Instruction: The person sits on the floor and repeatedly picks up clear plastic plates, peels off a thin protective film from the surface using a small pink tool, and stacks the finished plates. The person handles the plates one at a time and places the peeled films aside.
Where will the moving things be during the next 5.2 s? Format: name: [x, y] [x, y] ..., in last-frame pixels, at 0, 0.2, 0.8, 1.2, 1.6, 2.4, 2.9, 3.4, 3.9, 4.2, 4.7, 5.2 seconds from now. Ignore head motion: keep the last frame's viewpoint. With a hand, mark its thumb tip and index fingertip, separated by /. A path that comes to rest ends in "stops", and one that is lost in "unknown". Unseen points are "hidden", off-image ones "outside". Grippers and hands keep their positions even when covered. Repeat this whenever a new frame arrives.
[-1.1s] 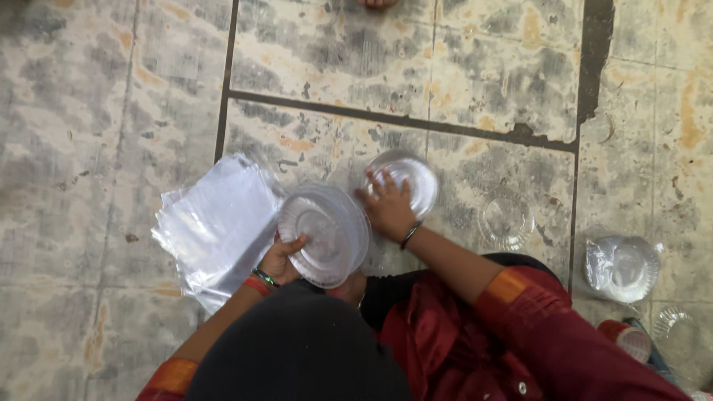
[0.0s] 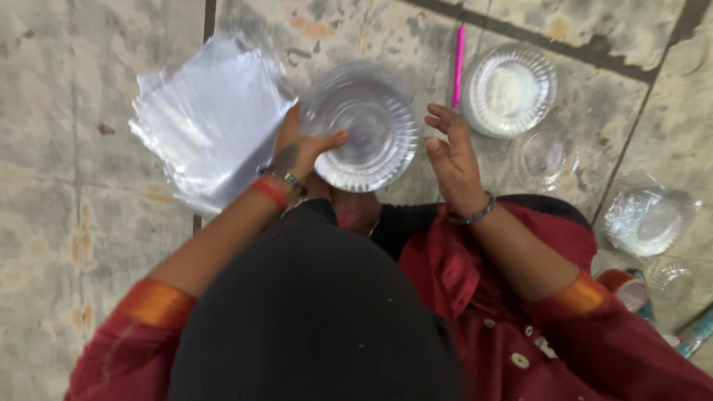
tall stack of clear plastic plates: [361, 128] [397, 125] [391, 142] [393, 108] [381, 130] [401, 134] [423, 141] stops
left hand: [346, 136]/[323, 104] [377, 128]/[356, 91] [410, 152]/[384, 72] [432, 153]/[405, 56] [438, 149]/[415, 43] [415, 165]/[400, 86] [435, 167]/[422, 98] [432, 167]/[424, 111] [432, 167]/[409, 128] [435, 167]/[414, 124] [431, 171]/[411, 135] [426, 166]/[410, 133]
right hand: [430, 141]/[434, 108] [421, 151]/[441, 118] [377, 151]/[398, 95] [366, 115]/[392, 63] [368, 136]/[381, 76] [421, 152]/[407, 126] [440, 151]/[433, 133] [442, 150]/[458, 116] [454, 151]/[445, 145] [438, 153]/[439, 150] [430, 152]/[439, 145] [439, 151]/[446, 144]

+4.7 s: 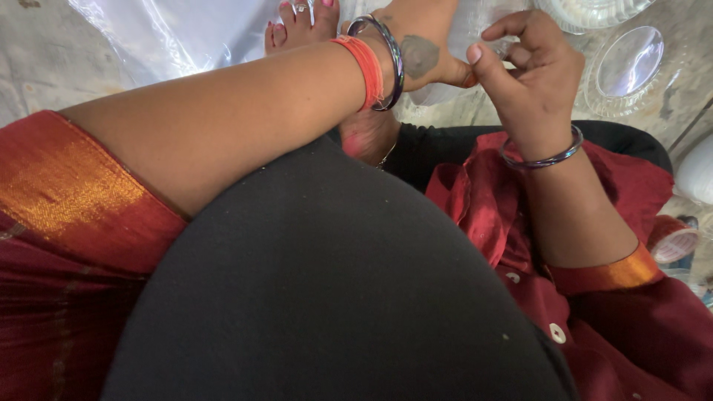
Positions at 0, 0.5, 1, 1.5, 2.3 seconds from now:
right hand: [475, 48]/[490, 38] [487, 48]/[499, 38] [486, 46]/[512, 7] [470, 53]/[482, 29] [463, 49]/[489, 11]

